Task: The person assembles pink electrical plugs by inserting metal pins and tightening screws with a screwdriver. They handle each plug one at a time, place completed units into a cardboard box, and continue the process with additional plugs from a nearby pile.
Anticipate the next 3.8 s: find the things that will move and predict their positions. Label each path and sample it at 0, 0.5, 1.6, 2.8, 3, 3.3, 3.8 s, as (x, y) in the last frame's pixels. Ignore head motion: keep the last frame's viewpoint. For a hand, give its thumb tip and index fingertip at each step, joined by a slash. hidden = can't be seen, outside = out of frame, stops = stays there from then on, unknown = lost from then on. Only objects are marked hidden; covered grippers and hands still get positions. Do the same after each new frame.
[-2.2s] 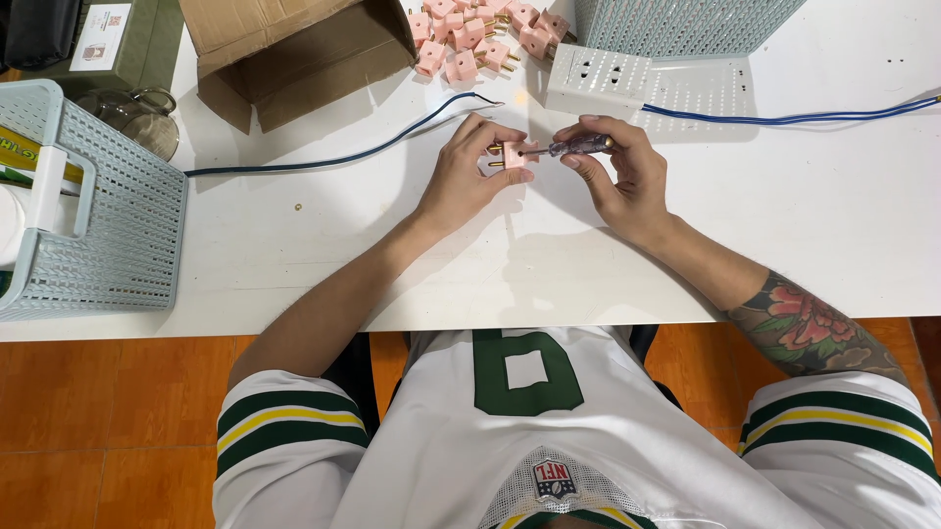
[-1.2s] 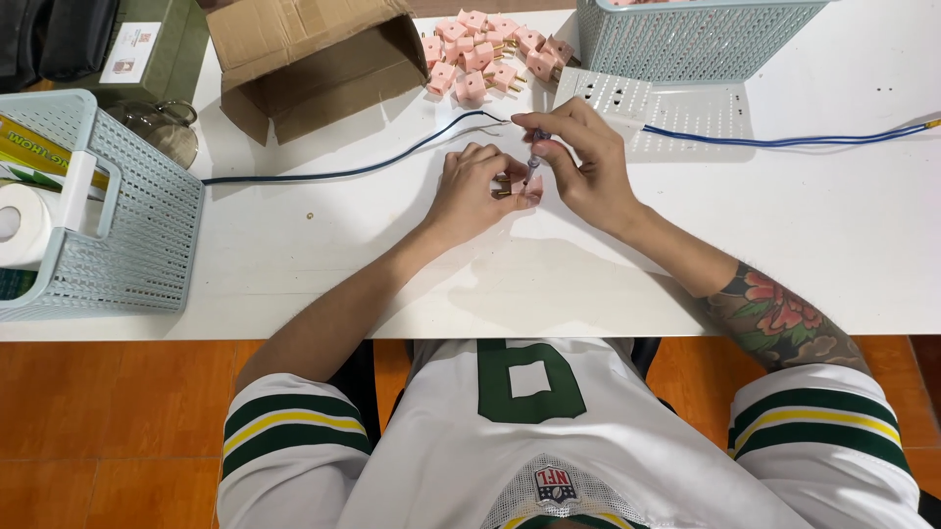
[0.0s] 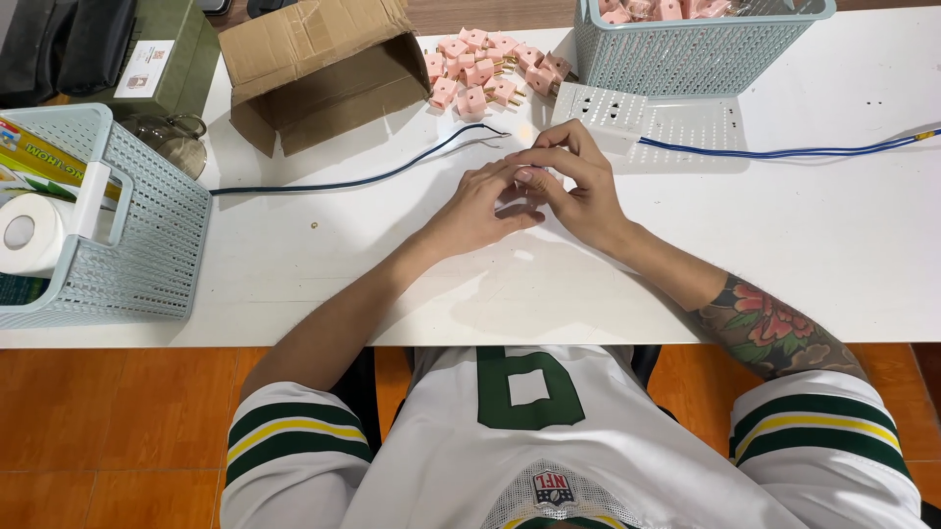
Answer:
clear-handled tester screwdriver: (528, 176) (553, 152) (545, 162) (593, 118) (608, 115) (605, 160) (592, 184)
pink plug body with brass pins: (526, 195) (537, 199) (536, 197) (524, 179) (521, 181) (506, 156) (496, 145)
pink plug cover: (533, 201) (541, 200) (535, 195) (523, 178) (519, 181) (505, 156) (495, 145)
left hand: (544, 221)/(535, 189) (539, 211)/(524, 174) (536, 209)/(528, 187) (514, 172)/(513, 181) (511, 164)/(493, 194) (489, 142)/(489, 177) (473, 137)/(491, 148)
right hand: (522, 169)/(513, 153) (547, 131)/(550, 115) (538, 165)/(531, 135) (610, 106)/(609, 76) (617, 104)/(626, 58) (571, 161)/(564, 149) (543, 210)/(524, 202)

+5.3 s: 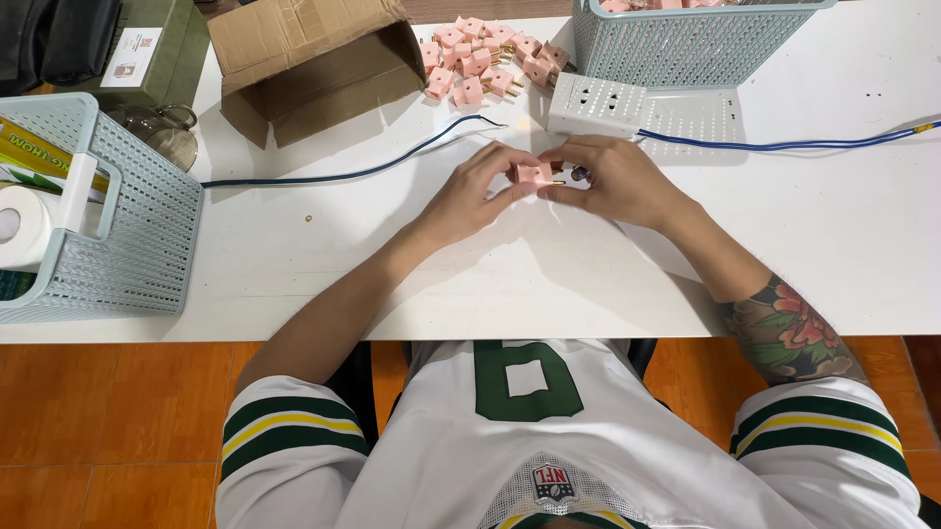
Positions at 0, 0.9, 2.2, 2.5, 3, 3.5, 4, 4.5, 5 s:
pink plug body with brass pins: (534, 175) (534, 198) (534, 198) (534, 196) (534, 194) (536, 189) (532, 176) (482, 152) (476, 141)
pink plug cover: (534, 172) (534, 195) (534, 195) (534, 193) (536, 191) (542, 192) (541, 191) (534, 191) (552, 156)
left hand: (532, 189)/(537, 165) (530, 216)/(533, 169) (533, 216)/(538, 173) (533, 214)/(537, 170) (532, 210)/(538, 168) (531, 202)/(540, 179) (521, 168)/(527, 164) (476, 143)/(478, 142) (461, 133)/(476, 128)
right hand: (542, 197)/(543, 164) (539, 217)/(542, 185) (538, 216)/(541, 185) (540, 215)/(540, 182) (538, 216)/(540, 185) (543, 216)/(547, 187) (554, 207)/(554, 180) (547, 208)/(545, 182) (561, 172)/(553, 141)

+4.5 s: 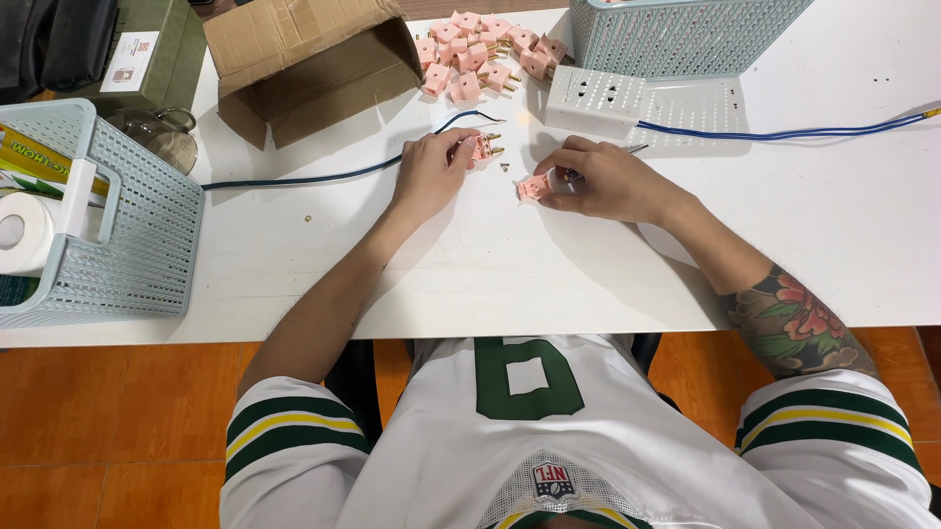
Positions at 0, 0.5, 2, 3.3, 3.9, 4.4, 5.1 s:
clear-handled tester screwdriver: (579, 175) (586, 156) (600, 112) (592, 120) stops
pink plug body with brass pins: (479, 148) (473, 137) (509, 191) stops
pink plug cover: (532, 187) (549, 150) stops
left hand: (473, 139)/(476, 138) (457, 129)/(473, 124) (527, 209)/(524, 186) (524, 205)/(520, 187) (523, 205)/(521, 185) (524, 205)/(520, 180) (522, 202)/(508, 188)
right hand: (545, 204)/(543, 177) (559, 167)/(551, 135) (589, 110)/(595, 72) (580, 118)/(585, 80) (577, 121)/(581, 84) stops

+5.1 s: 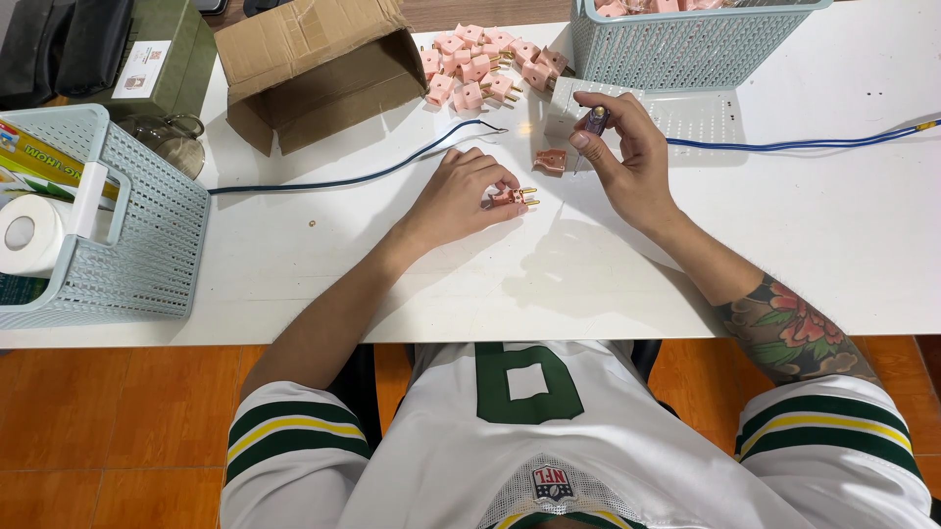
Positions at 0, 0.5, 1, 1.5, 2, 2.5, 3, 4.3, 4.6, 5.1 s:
clear-handled tester screwdriver: (588, 132) (587, 134) (587, 133) (586, 133) (570, 145) (545, 159) (528, 162) (540, 164) stops
right hand: (575, 133)/(579, 97) (573, 134)/(577, 100) (572, 135)/(576, 100) (572, 135)/(577, 98) (571, 144)/(581, 107) (540, 164)/(543, 129) (524, 163)/(519, 131) (537, 164)/(537, 130) stops

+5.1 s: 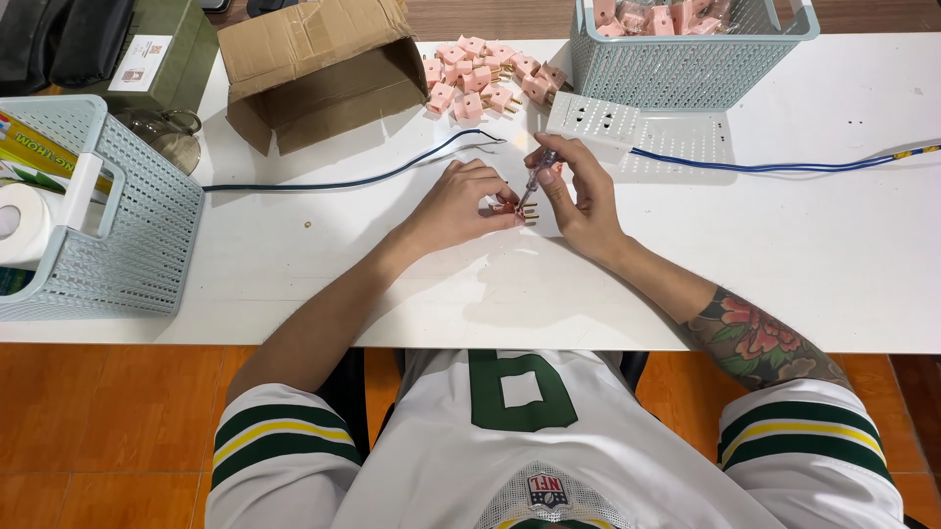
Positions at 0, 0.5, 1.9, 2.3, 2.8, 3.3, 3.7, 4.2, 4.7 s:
right hand: (540, 172)/(536, 136) (545, 173)/(537, 146) (541, 176)/(537, 157) (542, 179)/(537, 157) (543, 176)/(535, 150) (548, 172)/(535, 143) (539, 181)/(534, 152) stops

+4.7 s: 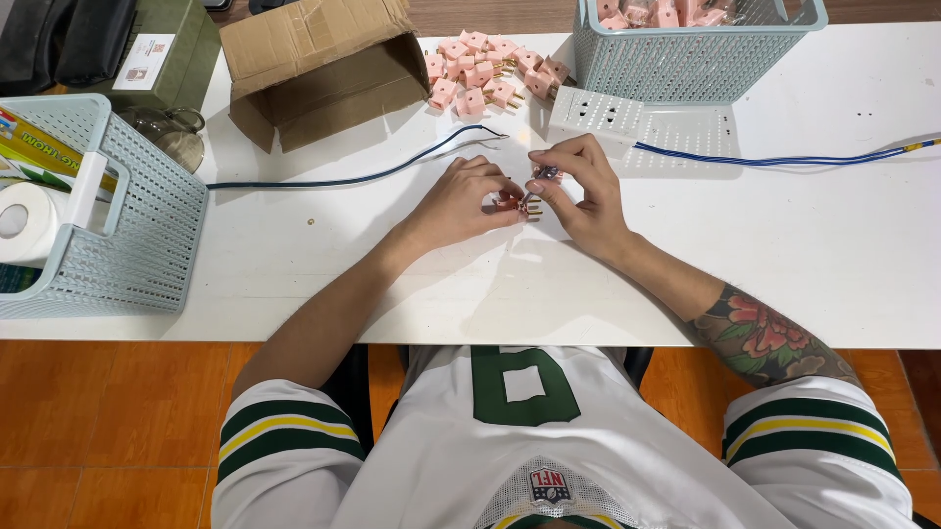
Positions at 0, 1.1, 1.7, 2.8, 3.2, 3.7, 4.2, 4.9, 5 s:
clear-handled tester screwdriver: (540, 179) (538, 177) (536, 175) (537, 171) (539, 168) (544, 167) (556, 151) (552, 157) (549, 160)
left hand: (526, 218)/(520, 198) (526, 218)/(518, 199) (526, 215)/(517, 199) (523, 211)/(516, 195) (526, 210)/(515, 192) (524, 204)/(515, 187) (492, 181)/(486, 172) (523, 219)/(519, 191) (524, 223)/(519, 192)
right hand: (536, 181)/(534, 150) (544, 175)/(539, 145) (529, 182)/(530, 145) (528, 179)/(530, 134) (532, 176)/(535, 129) (542, 171)/(552, 124) (559, 155)/(572, 113) (550, 160)/(564, 120) (548, 161)/(563, 121)

